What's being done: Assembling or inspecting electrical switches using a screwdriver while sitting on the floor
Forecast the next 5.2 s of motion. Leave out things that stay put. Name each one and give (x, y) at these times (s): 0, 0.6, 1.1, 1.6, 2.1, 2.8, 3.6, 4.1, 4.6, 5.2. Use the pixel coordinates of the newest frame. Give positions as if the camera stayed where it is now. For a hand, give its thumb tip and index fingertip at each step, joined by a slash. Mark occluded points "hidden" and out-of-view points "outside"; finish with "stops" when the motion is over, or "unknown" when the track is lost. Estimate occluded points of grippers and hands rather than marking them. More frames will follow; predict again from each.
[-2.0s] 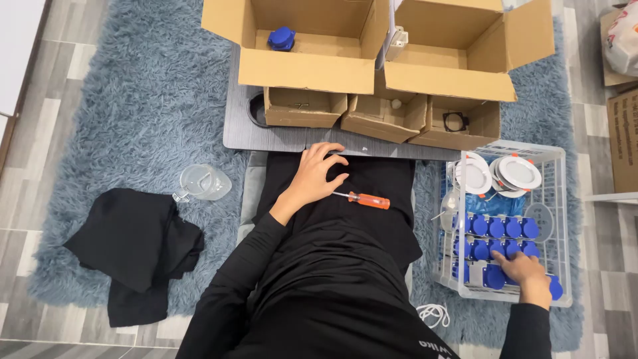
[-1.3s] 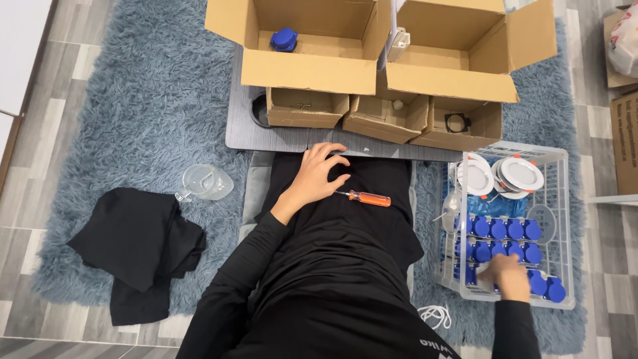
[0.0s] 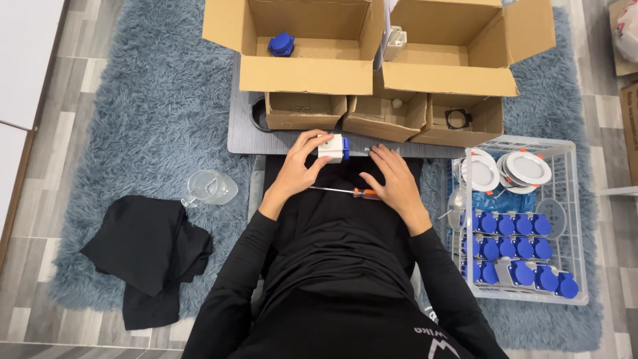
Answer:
left hand: (330, 157)/(333, 136) (329, 149)/(336, 136) (335, 148)/(331, 140) (328, 148)/(337, 139) (338, 149)/(330, 138) (334, 151)/(333, 139) (337, 151)/(339, 138) (356, 138)/(358, 131) (383, 130)/(378, 118) (346, 158)/(344, 141)
right hand: (360, 173)/(371, 151) (363, 166)/(373, 146) (339, 163)/(352, 130) (329, 163)/(339, 136) (328, 163)/(339, 137) (329, 163)/(339, 138) (328, 162)/(339, 137) (327, 162)/(340, 138) (331, 162)/(342, 140) (357, 193)/(362, 184)

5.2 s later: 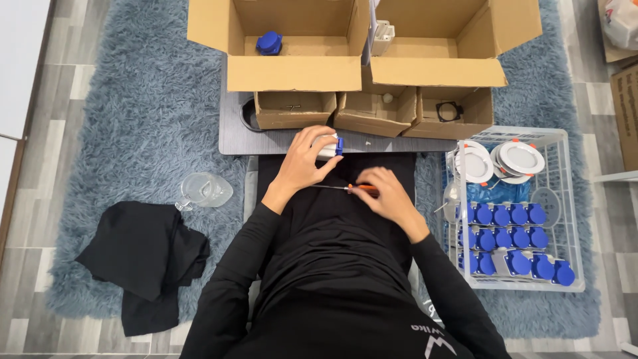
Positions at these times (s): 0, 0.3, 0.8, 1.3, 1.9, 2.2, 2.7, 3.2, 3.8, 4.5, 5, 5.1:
orange-handled screwdriver: (347, 187) (348, 189) (388, 172) stops
left hand: (341, 156)/(338, 140) (337, 155)/(334, 139) (332, 158)/(331, 143) stops
right hand: (353, 191)/(357, 182) (359, 198)/(358, 186) (418, 174)/(414, 167) (428, 167)/(422, 163) (417, 169)/(415, 162) (420, 167)/(410, 158) (411, 171)/(408, 162) (415, 164)/(409, 160) (415, 165)/(407, 166) (419, 162)/(406, 164) (413, 172)/(414, 159) (421, 163)/(407, 161)

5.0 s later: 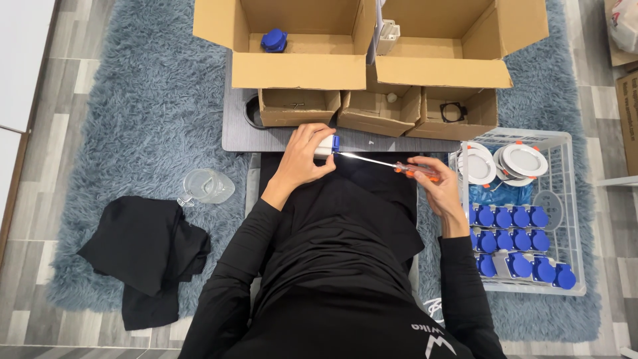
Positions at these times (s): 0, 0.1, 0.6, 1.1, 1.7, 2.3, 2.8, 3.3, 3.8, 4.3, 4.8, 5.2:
right hand: (415, 171)/(416, 158) (423, 162)/(409, 160) (424, 159)/(410, 161) (414, 171)/(417, 156) (417, 172)/(419, 165) (420, 166)/(419, 158) (417, 165)/(414, 159) (420, 161)/(415, 156) (421, 162)/(417, 156) (421, 160)/(416, 155) (418, 161)/(417, 156) (414, 172)/(419, 164)

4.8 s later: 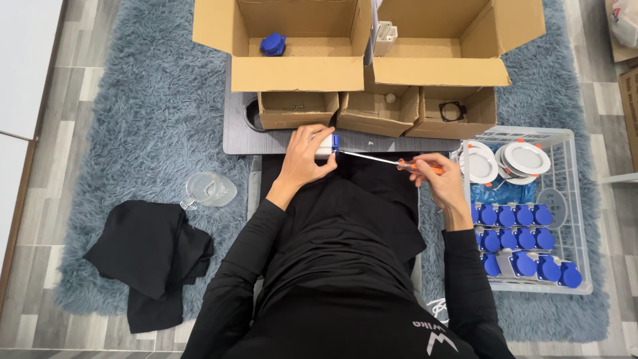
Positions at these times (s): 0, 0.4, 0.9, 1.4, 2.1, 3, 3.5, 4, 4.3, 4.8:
orange-handled screwdriver: (394, 163) (394, 161) (393, 162) (394, 162) (400, 160) (395, 150) (399, 160) (395, 163) stops
left hand: (334, 153)/(335, 127) (334, 152)/(337, 127) (334, 149)/(335, 149) (338, 146)/(337, 145) (328, 128)/(330, 128) (335, 151)/(334, 123) (332, 163)/(339, 146) (341, 164)/(335, 151) (339, 155)/(335, 151) (338, 153)/(334, 150)
right hand: (418, 160)/(417, 155) (414, 171)/(419, 163) (414, 173)/(419, 166) (417, 174)/(420, 169) (426, 173)/(428, 170) (426, 167)/(426, 153) (443, 161)/(436, 157) (434, 161)/(428, 158) (433, 162)/(426, 159) (431, 160)/(420, 160)

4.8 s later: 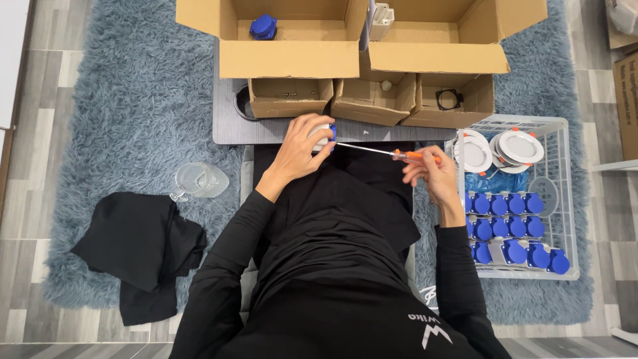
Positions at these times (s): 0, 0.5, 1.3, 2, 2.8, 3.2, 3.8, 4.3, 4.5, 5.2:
right hand: (428, 149)/(417, 150) (406, 165)/(412, 151) (419, 149)/(410, 147) (413, 159)/(415, 148) (417, 151)/(412, 147) (417, 149)/(408, 151) (415, 154)/(413, 146) (413, 155)/(413, 147) (419, 149)/(408, 148) (417, 151)/(412, 147)

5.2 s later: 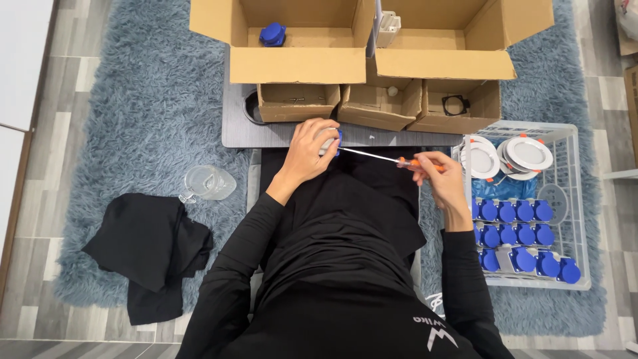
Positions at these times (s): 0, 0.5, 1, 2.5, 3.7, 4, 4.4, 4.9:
right hand: (423, 156)/(418, 152) (421, 155)/(417, 152) (420, 158)/(416, 152) (413, 169)/(418, 154) (421, 162)/(419, 157) stops

